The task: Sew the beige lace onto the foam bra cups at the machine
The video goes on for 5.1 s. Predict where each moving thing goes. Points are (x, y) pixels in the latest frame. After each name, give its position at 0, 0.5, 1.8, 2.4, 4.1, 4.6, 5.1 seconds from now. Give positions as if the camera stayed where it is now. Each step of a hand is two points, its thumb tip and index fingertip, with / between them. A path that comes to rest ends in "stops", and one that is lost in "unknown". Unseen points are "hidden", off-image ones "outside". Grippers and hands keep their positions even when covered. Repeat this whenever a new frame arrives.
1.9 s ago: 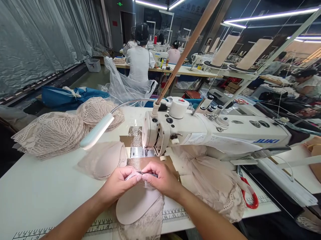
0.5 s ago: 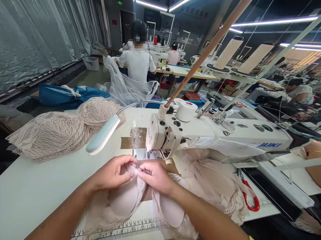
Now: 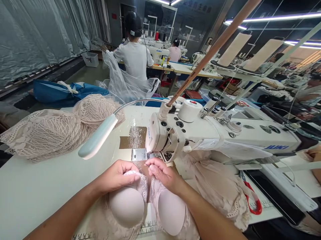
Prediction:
metal thread snips: (147, 166) (144, 174) (142, 168) (141, 174) hidden (174, 189) (252, 205)
beige lace foam bra cup: (170, 211) (170, 211) (170, 211) (170, 211) (80, 105) (93, 110) hidden
beige lace foam bra cup: (125, 205) (128, 207) (123, 206) (123, 207) (13, 95) hidden hidden
left hand: (141, 176)/(137, 181) (143, 178)/(134, 185) (138, 175)/(137, 180) (141, 177)/(133, 184) (3, 108)/(18, 100) unknown
right hand: (150, 167)/(146, 167) (142, 177)/(140, 175) (143, 173)/(139, 168) (139, 177)/(139, 175) (92, 122)/(85, 107) (174, 193)/(166, 187) (238, 194)/(236, 186)

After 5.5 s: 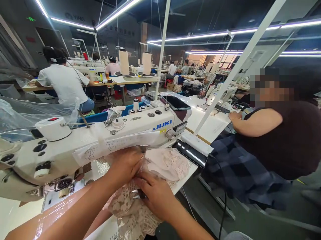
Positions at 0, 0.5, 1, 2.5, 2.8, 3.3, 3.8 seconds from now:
metal thread snips: (142, 193) (142, 184) outside (107, 219) stops
right hand: (144, 196)/(133, 179) (144, 186)/(135, 175) outside unknown

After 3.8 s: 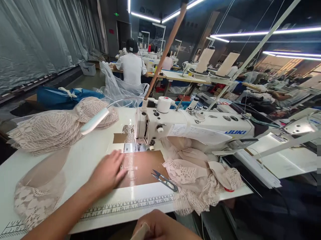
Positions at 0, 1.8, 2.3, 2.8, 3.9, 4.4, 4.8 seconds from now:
beige lace foam bra cup: (141, 232) (130, 218) (117, 195) (121, 197) (117, 208) (120, 205) (120, 178)
left hand: (127, 169)/(126, 156) (118, 226)/(115, 228) (101, 196)/(123, 188) (96, 225)/(104, 188) (122, 188)/(118, 200) (124, 179)/(118, 189) (112, 150)/(111, 153)
right hand: outside (130, 207)/(137, 214) (126, 192)/(140, 203) (121, 202)/(127, 196) (121, 190)/(123, 189) (125, 181)/(128, 184) (148, 161)/(146, 163)

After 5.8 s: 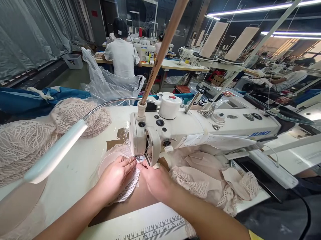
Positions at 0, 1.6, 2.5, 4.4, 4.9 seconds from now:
beige lace foam bra cup: (118, 171) (83, 202) (56, 200) (30, 211) (30, 211)
beige lace foam bra cup: (21, 212) outside (264, 209) outside outside
left hand: (134, 169)/(138, 168) outside (66, 220)/(67, 198) unknown
right hand: (146, 171)/(138, 166) (137, 187)/(129, 182) (236, 226)/(244, 206) outside/(133, 238) outside

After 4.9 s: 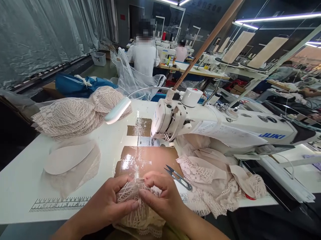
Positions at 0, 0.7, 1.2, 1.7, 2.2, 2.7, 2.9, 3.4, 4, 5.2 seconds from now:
beige lace foam bra cup: (138, 210) (139, 194) (137, 167) (135, 150) (135, 147) (136, 144) (136, 144) (135, 142) (138, 173) (146, 175)
left hand: (140, 200)/(134, 201) (140, 175)/(136, 185) unknown
right hand: (141, 192)/(146, 197) (145, 176)/(151, 182) (167, 160)/(166, 161) (163, 154)/(156, 155) (158, 156)/(153, 155) (158, 150)/(153, 146) (159, 152)/(153, 147) (163, 155)/(154, 149) (162, 162)/(152, 160) (163, 159)/(156, 156)

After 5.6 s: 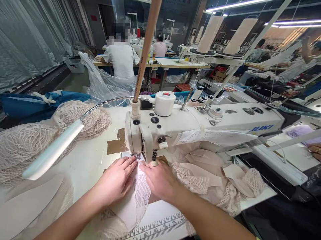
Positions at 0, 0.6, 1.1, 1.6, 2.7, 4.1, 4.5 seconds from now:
beige lace foam bra cup: (129, 199) (114, 185) (110, 185) (111, 185) (112, 185) (110, 161) (109, 157)
left hand: (132, 176)/(138, 165) (128, 183)/(136, 176) (133, 184)/(130, 193) (133, 190)/(139, 191) (131, 177)/(139, 170) (129, 166)/(139, 164) (131, 165)/(139, 165)
right hand: (148, 174)/(141, 169) (151, 170)/(144, 170) (152, 193)/(144, 192) (155, 199)/(144, 195) (155, 191)/(146, 190) (146, 169)/(139, 167) (142, 162)/(137, 159)

